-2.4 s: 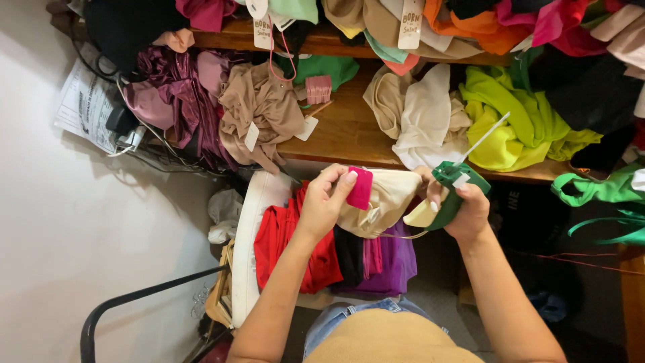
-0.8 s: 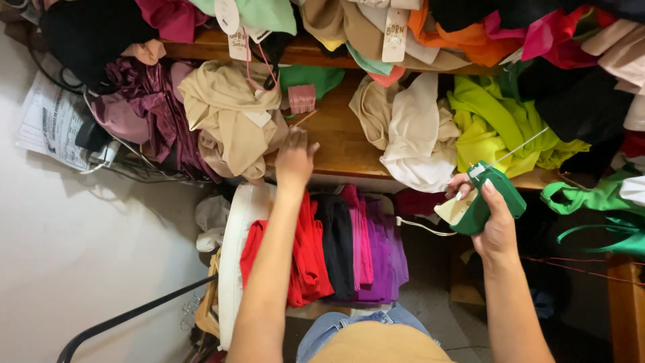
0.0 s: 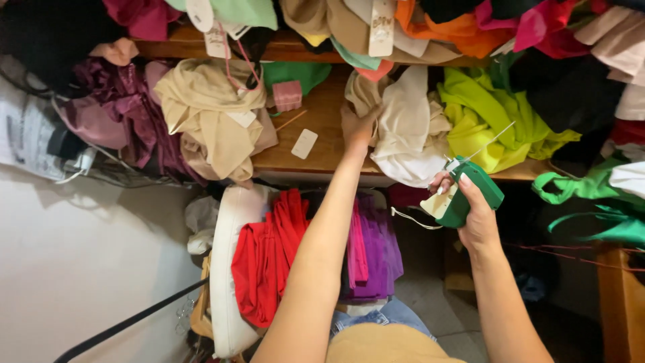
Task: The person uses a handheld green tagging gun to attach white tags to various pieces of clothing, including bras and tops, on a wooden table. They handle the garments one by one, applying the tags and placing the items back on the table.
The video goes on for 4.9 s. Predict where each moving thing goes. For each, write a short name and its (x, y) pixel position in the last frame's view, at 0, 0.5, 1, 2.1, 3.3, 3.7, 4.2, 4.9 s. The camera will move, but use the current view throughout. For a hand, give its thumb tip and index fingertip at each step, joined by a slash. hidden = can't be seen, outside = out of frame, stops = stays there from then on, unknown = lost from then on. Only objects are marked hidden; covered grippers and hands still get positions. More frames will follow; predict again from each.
green tagging gun: (468, 194) (474, 182) (478, 177) (481, 162) (463, 161) (463, 162) (464, 163) (458, 165)
beige garment: (364, 94) (413, 105) (413, 102) (336, 87) stops
white garment: (405, 129) (405, 129) (405, 129) (405, 129) (381, 132) (374, 126) (354, 123) (354, 123)
light beige garment: (437, 121) hidden hidden (425, 116) (366, 145) (375, 104) (369, 104) (369, 104)
pink-backed white tag: hidden hidden hidden hidden (406, 109) (406, 109) (409, 117) (397, 147)
left hand: (382, 104)/(349, 100) (426, 156)/(437, 150) (411, 129)/(405, 102) (401, 116)/(413, 96) (345, 125)/(352, 105) (378, 123)/(362, 86) (418, 165)/(406, 130) (387, 163)/(381, 156)
right hand: (463, 175)/(444, 187) (476, 163)/(454, 177) (482, 158)/(458, 172) (486, 139)/(473, 145) (462, 139)/(452, 144) (463, 140)/(452, 144) (464, 141)/(453, 145) (435, 158)/(437, 151)

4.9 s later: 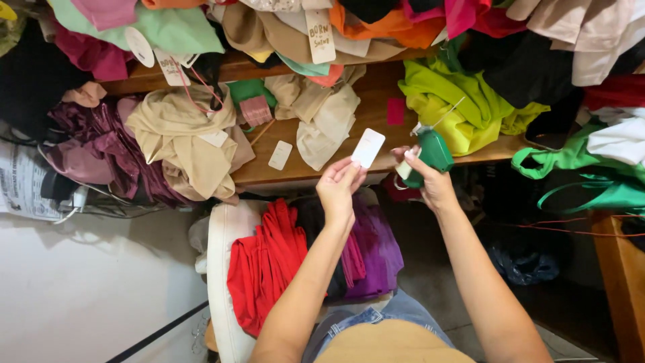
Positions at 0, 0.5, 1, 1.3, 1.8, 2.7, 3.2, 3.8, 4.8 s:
green tagging gun: (427, 156) (405, 153) (387, 124) (392, 120) (383, 126) (390, 123) stops
wooden pencil: (262, 132) (262, 132) (262, 132) (262, 132) (264, 131) (394, 153) (386, 147) stops
pink-backed white tag: (368, 147) (371, 163) (356, 150) stops
left hand: (358, 164)/(352, 158) (359, 180)/(357, 175) (276, 175)/(272, 168) (291, 170)/(277, 159) (256, 141)/(241, 139) (336, 185)/(350, 162) (334, 187)/(348, 156) stops
right hand: (402, 154)/(405, 146) (380, 158)/(388, 149) (372, 133)/(391, 127) (384, 138)/(406, 119) (375, 147)/(389, 122) (364, 157)/(366, 153) stops

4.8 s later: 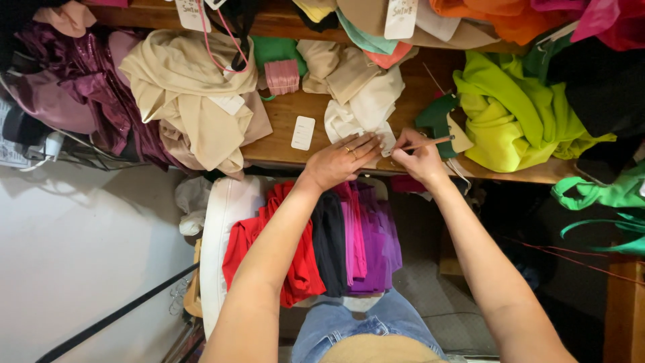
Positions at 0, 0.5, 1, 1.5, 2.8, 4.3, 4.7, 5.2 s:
beige garment: (339, 71) (339, 71) (339, 71) (339, 71) (339, 71) (339, 71) (339, 71) (349, 87)
white garment: (364, 107) (364, 107) (364, 107) (364, 107) (361, 113) (362, 149) stops
light beige garment: (380, 91) (380, 91) (380, 91) (380, 91) (374, 89) (277, 79) (343, 143) (343, 143)
wooden pencil: (423, 142) (437, 137) (428, 192) (451, 173) (443, 140) stops
small white tag: (303, 133) (303, 133) (316, 154) (396, 138) stops
left hand: (355, 179)/(380, 149) (359, 179)/(375, 149) (310, 165)/(319, 155) (413, 165)/(404, 150) (371, 103)/(377, 96) (199, 76)/(165, 64) (367, 110)/(373, 93) (304, 94)/(281, 76)
right hand: (393, 150)/(394, 147) (403, 136)/(405, 131) (413, 153)/(417, 149) (433, 144)/(451, 133) (407, 132)/(407, 128) stops

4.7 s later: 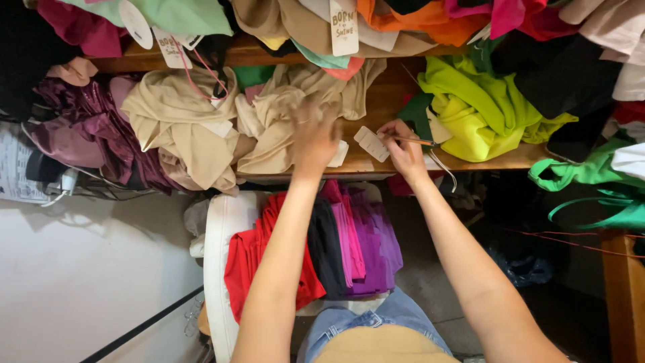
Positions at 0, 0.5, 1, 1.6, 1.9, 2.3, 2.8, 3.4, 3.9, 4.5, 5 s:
beige garment: (338, 89) (319, 100) (323, 106) (338, 93) stops
white garment: (336, 153) (336, 153) (264, 130) (285, 111) stops
light beige garment: (274, 129) (274, 129) (308, 128) (313, 114) stops
wooden pencil: (409, 140) (412, 140) (411, 142) (414, 140) (413, 145) (409, 140) (395, 137) (397, 136) (398, 137) (401, 136) (413, 138)
small white tag: (372, 143) (372, 143) (373, 144) (372, 140) (372, 141) (362, 140) (362, 140) (362, 140) (362, 140) (362, 140) (343, 152)
left hand: (339, 119)/(340, 104) (279, 111)/(256, 98) (329, 149)/(317, 133) (358, 145)/(358, 136) (366, 170)/(364, 141) (360, 175)/(359, 146) (359, 177)/(357, 149) (360, 175)/(357, 147) (361, 174)/(358, 147) (360, 175)/(357, 149) (344, 177)/(340, 158)
right hand: (380, 133)/(379, 130) (381, 135)/(380, 131) (381, 135)/(380, 134) (381, 135)/(380, 132) (381, 136)/(381, 130) (379, 143)/(379, 138) (370, 149)/(369, 144) (370, 148)/(370, 144) (371, 147)/(372, 144) (372, 145)/(373, 142) (381, 131)/(381, 127)

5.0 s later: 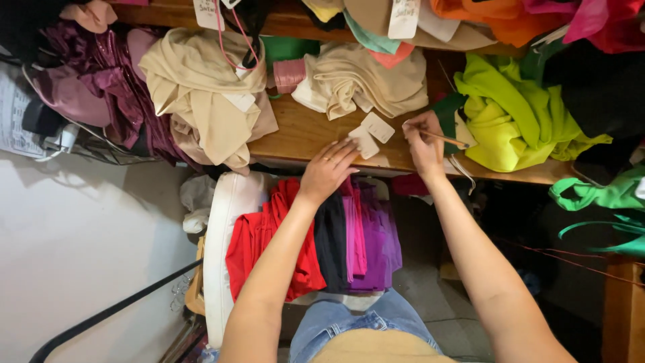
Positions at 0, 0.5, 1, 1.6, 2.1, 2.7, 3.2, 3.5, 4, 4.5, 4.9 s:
green tagging gun: (448, 116) (448, 116) (448, 116) (432, 142) (456, 137) (428, 140) (433, 120) stops
wooden pencil: (439, 137) (424, 145) (443, 163) (447, 206) (468, 204) (433, 201) (426, 187) (393, 163) (387, 143) (417, 157) (385, 152)
small white tag: (364, 142) (346, 137) (348, 144) stops
pink-backed white tag: hidden (443, 105) (443, 105) (443, 105) (405, 136) (372, 157) (390, 163) (377, 152) (374, 121) (395, 136) (369, 143)
left hand: (361, 169)/(361, 149) (367, 167)/(364, 140) (409, 128)/(422, 114) (401, 121)/(415, 110) (434, 171)/(434, 137) (353, 146)/(353, 137) (369, 170)/(370, 165) (375, 182)/(369, 152) (406, 198)/(416, 184) (387, 173)/(378, 173) (363, 176)/(363, 151)
right hand: (407, 126)/(407, 122) (388, 131)/(384, 128) (430, 138)/(457, 129) (429, 174)/(447, 176) (466, 158)/(476, 172) (428, 167)/(439, 173) (403, 151)/(401, 146) (375, 136)/(370, 131) (375, 112)/(370, 110) (397, 120)/(393, 113) (371, 124)/(369, 113)

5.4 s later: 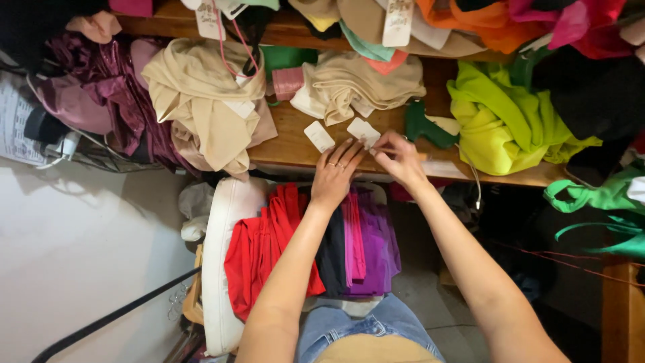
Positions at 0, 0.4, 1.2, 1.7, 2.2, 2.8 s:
wooden pencil: (388, 151) (405, 139) (408, 139) (409, 140) (412, 138) hidden
right hand: (373, 152)/(372, 143) (378, 147)/(379, 143) (378, 145)/(380, 142) (379, 146)/(381, 143) (381, 142)/(382, 139) (427, 104)/(445, 100)

